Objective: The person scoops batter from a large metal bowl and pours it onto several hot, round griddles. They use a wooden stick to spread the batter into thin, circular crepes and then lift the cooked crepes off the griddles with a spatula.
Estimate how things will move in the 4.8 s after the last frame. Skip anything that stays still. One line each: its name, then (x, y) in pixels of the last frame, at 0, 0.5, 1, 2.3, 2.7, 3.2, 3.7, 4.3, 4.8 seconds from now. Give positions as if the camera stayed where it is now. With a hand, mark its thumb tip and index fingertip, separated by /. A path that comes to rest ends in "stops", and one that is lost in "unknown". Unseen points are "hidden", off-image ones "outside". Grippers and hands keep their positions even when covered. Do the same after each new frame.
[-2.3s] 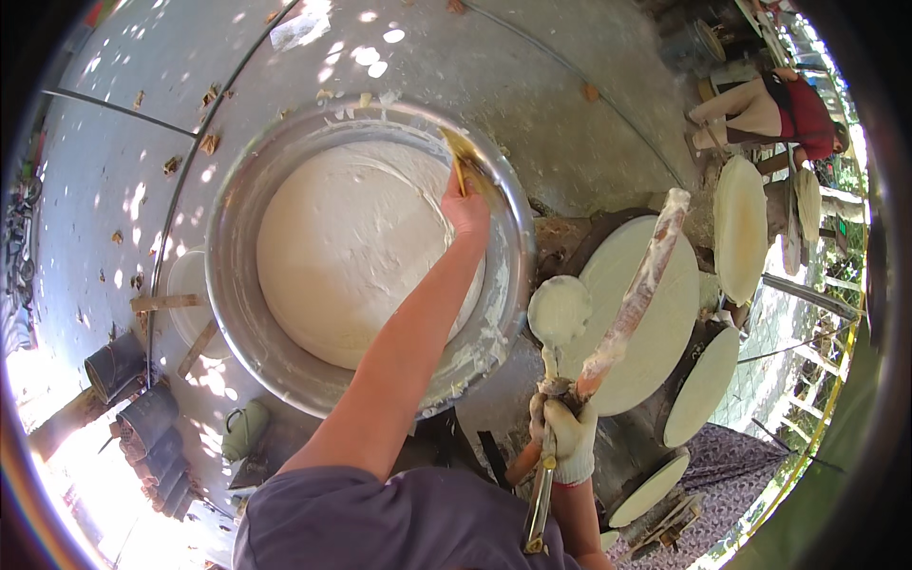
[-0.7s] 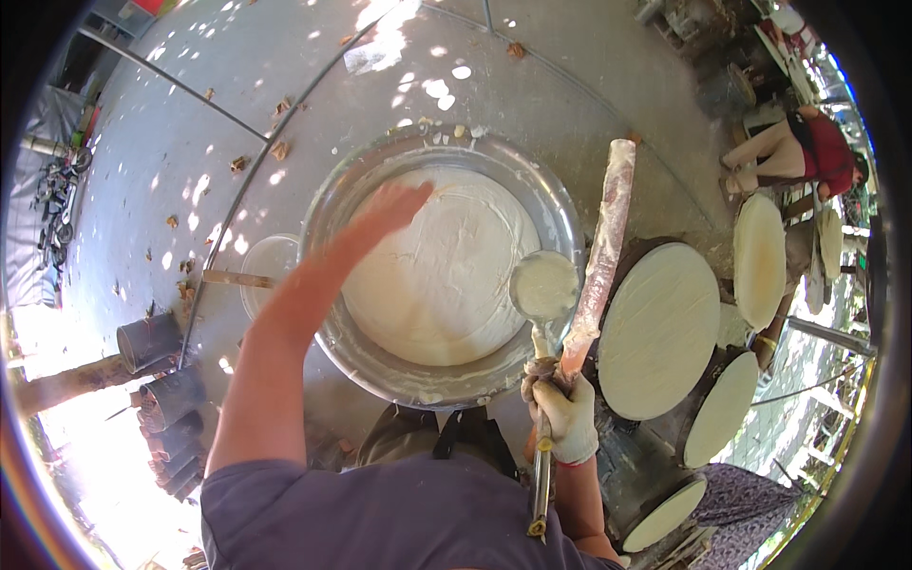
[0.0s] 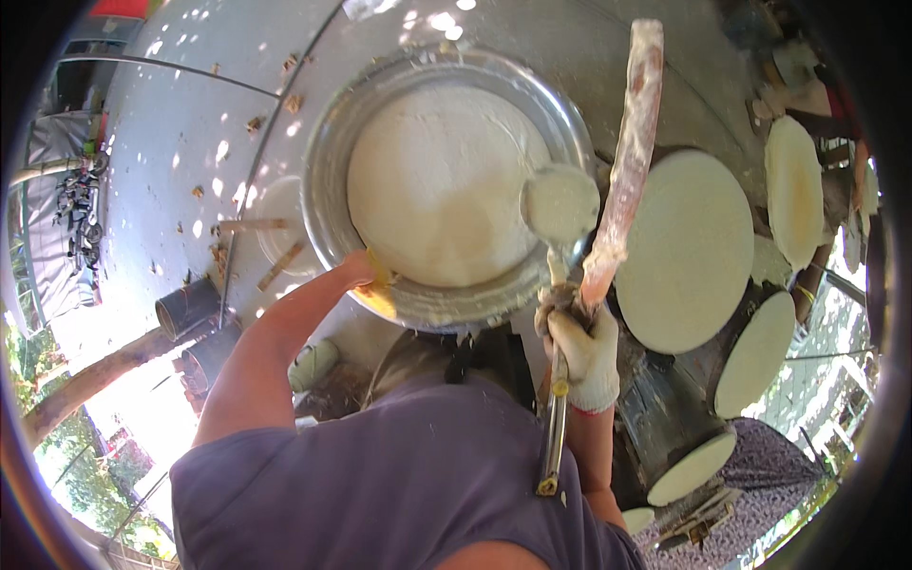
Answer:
long-handled metal ladle: (559, 278) (611, 305) (635, 293) (427, 287) (448, 357) (549, 518) outside outside outside
flat wooden spreading stick: (610, 242) (667, 264) (700, 247) (476, 237) (504, 337) (588, 516) outside (457, 544) (364, 546)
yellow plastic scraper: (376, 292) (559, 228) (423, 227) (333, 223) (312, 224) stops
thin round crepe: hidden hidden hidden hidden hidden (506, 557) (506, 557) (501, 543) (407, 558)
left hand: (386, 278)/(376, 271) (560, 207)/(567, 210) (418, 201)/(414, 196) (335, 253)/(337, 252) (281, 260)/(264, 236) (503, 521)/(495, 517) outside/(504, 569) outside (528, 568)/(527, 569)
right hand: (551, 314)/(546, 293) (607, 341)/(603, 320) (636, 332)/(631, 308) (425, 306)/(429, 284) (441, 372)/(445, 353) (541, 519)/(552, 509) outside/(527, 566) (469, 546)/(467, 541) (377, 545)/(377, 542)

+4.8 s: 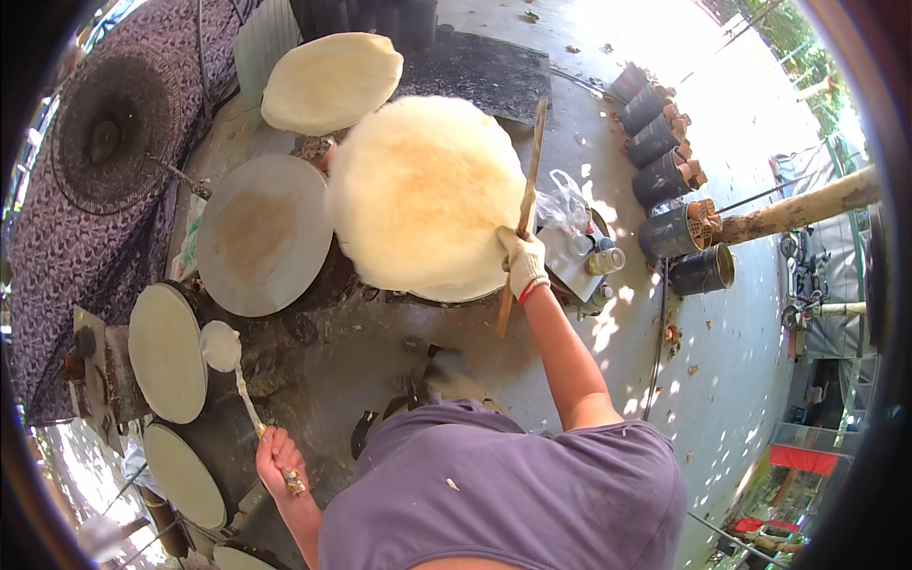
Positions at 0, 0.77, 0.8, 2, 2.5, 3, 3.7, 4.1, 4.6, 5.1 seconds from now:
long-handled metal ladle: (245, 395) (265, 391) (262, 391) (260, 419) outside (544, 546) outside outside (452, 483) (491, 212)
flat wooden spreading stick: (524, 217) (463, 61) (454, 44) (311, 130) (340, 498) (481, 558) outside outside (507, 372) (539, 234)
thin round crepe: (428, 192) (437, 150) (434, 140) (326, 83) stops
thin round crepe: (459, 291) (424, 166) (418, 155) hidden hidden hidden hidden hidden hidden hidden
left hand: (264, 433)/(268, 442) (285, 422)/(287, 435) (284, 422)/(287, 434) (295, 436)/(304, 443) (478, 561)/(477, 557) (553, 527)/(557, 523) outside outside (489, 484)/(493, 492) (511, 275)/(502, 278)
right hand: (500, 228)/(500, 234) (469, 113)/(472, 114) (462, 91)/(465, 91) (331, 131)/(328, 122) (356, 480)/(346, 483) (491, 564)/(476, 556) outside outside (543, 355)/(525, 350) (546, 252)/(538, 240)

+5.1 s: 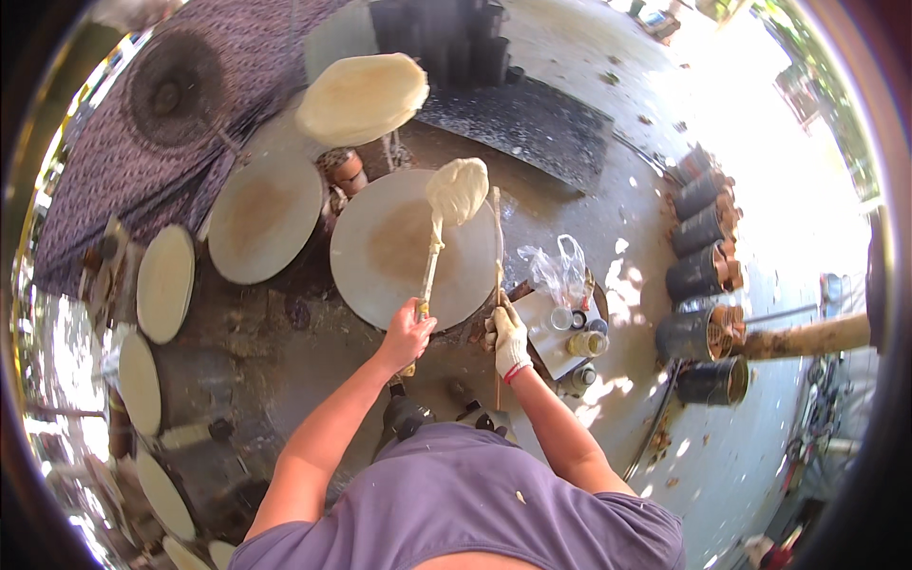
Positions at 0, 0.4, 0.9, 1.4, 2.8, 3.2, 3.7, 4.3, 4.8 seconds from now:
long-handled metal ladle: (433, 254) (434, 231) (385, 204) (349, 223) (307, 270) (342, 329) (359, 359) (262, 323) (221, 368)
flat wooden spreading stick: (499, 292) (472, 291) (465, 278) (432, 260) (409, 264) (407, 270) (457, 265) (351, 335) (384, 333)
left hand: (435, 320)/(425, 320) (401, 273)/(400, 263) (357, 245)/(353, 236) (304, 269)/(306, 253) (324, 323)/(319, 325) (344, 399)/(334, 393) (358, 421)/(348, 412) (273, 394)/(273, 391) (233, 421)/(236, 418)
right hand: (498, 312)/(498, 298) (463, 308)/(472, 299) (450, 296)/(456, 288) (428, 275)/(434, 268) (437, 271)/(434, 269) (435, 271)/(431, 272) (454, 283)/(454, 284) (358, 350)/(357, 343) (369, 345)/(372, 342)

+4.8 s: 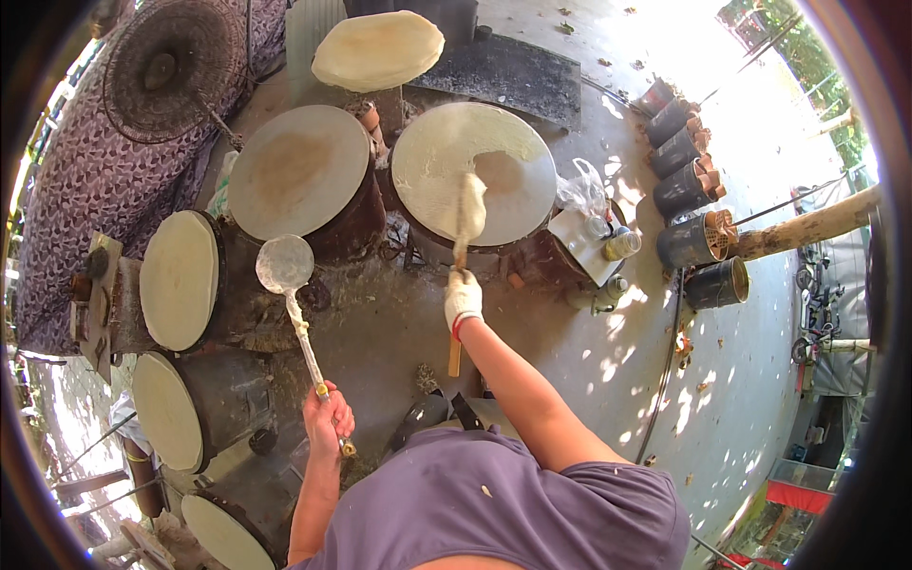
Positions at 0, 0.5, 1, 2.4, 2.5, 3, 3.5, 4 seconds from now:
long-handled metal ladle: (301, 331) (311, 310) (470, 277) (470, 264) (472, 272) (467, 265) (472, 235) (497, 215)
flat wooden spreading stick: (462, 256) (467, 278) (542, 228) (510, 183) (535, 175) (504, 191) (522, 249) (510, 237)
left hand: (331, 393)/(333, 389) (338, 377)/(346, 373) (492, 338)/(497, 338) (472, 310)/(482, 313) (477, 315)/(487, 317) (488, 332)/(494, 340) (501, 272)/(494, 277) (504, 255)/(502, 269)
right hand: (450, 271)/(448, 271) (477, 292)/(473, 291) (546, 241)/(542, 243) (528, 198)/(520, 194) (536, 194)/(528, 190) (523, 195)/(516, 196) (531, 258)/(524, 254) (528, 245)/(521, 240)

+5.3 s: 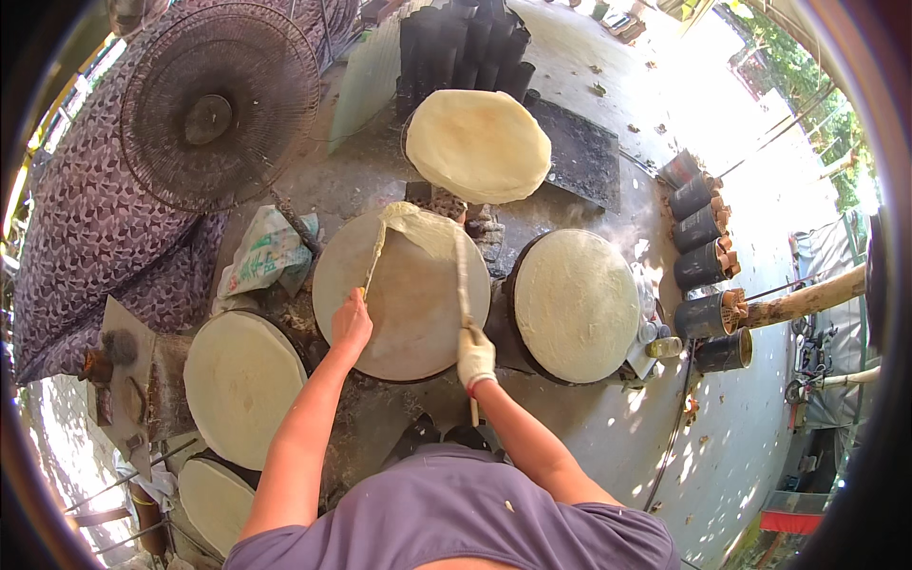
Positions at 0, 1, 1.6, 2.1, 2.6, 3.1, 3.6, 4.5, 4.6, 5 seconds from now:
long-handled metal ladle: (375, 259) (314, 310) (278, 337) (323, 383) (394, 415) (374, 427) (299, 503) (377, 485) (399, 465) (425, 433)
flat wooden spreading stick: (466, 316) (424, 283) (427, 262) (401, 310) (424, 324) (471, 352) (388, 405) (477, 352) (467, 371) (478, 387)
left hand: (365, 304)/(358, 296) (303, 375)/(292, 357) (322, 401)/(328, 391) (376, 428)/(370, 428) (429, 468)/(416, 465) (406, 485)/(395, 479) (348, 547)/(347, 537) (413, 523)/(419, 513) (430, 510)/(436, 500) (455, 481)/(457, 471)
right hand: (462, 323)/(462, 314) (434, 299)/(431, 292) (432, 279)/(428, 277) (433, 300)/(436, 306) (447, 308)/(445, 312) (477, 379)/(468, 371) (389, 422)/(389, 412) (478, 374)/(472, 373) (481, 381)/(477, 379) (498, 391)/(494, 390)

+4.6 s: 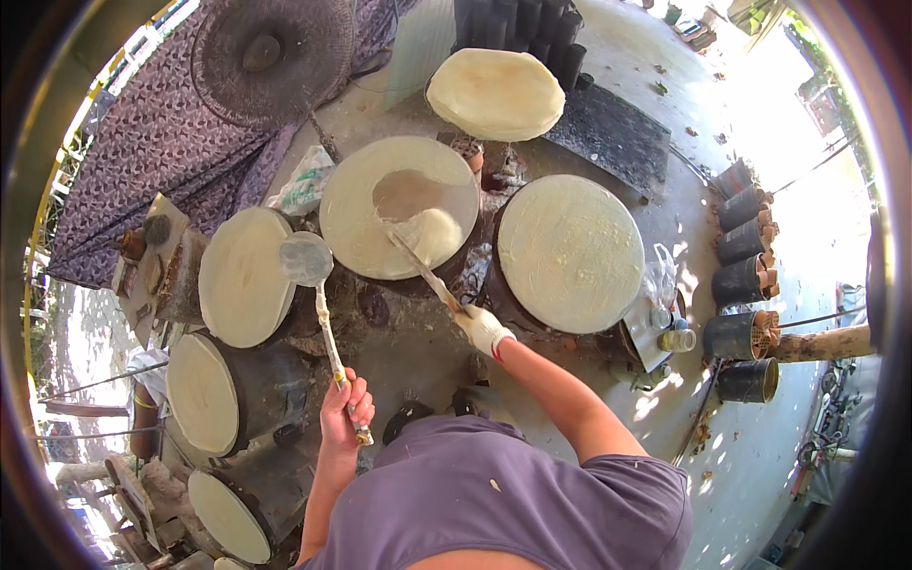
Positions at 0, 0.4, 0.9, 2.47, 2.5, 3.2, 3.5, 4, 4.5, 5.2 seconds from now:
long-handled metal ladle: (325, 325) (356, 300) (341, 303) (351, 301) (351, 302) (373, 267) (343, 272) (244, 365) (183, 470) (176, 406)
flat wooden spreading stick: (446, 295) (450, 308) (445, 245) (440, 202) (436, 213) (427, 290) (454, 254) (340, 296) (197, 350) (277, 223)
thin round crepe: (202, 393) (202, 393) (202, 393) (202, 393) (202, 393) (202, 393) (202, 393) (202, 393) (205, 399) (244, 284)
left hand: (340, 385)/(350, 377) (371, 358)/(378, 352) (344, 357)/(353, 354) (359, 344)/(363, 344) (359, 345)/(363, 346) (396, 295)/(395, 303) (351, 318)/(364, 317) (262, 393)/(268, 391) (203, 482)/(201, 478) (190, 430)/(190, 425)
right hand: (457, 307)/(456, 307) (468, 315)/(468, 318) (450, 247)/(452, 234) (442, 208)/(442, 209) (442, 219)/(442, 220) (439, 296)/(435, 295) (455, 268)/(452, 262) (341, 318)/(344, 320) (200, 357)/(211, 349) (279, 241)/(290, 229)

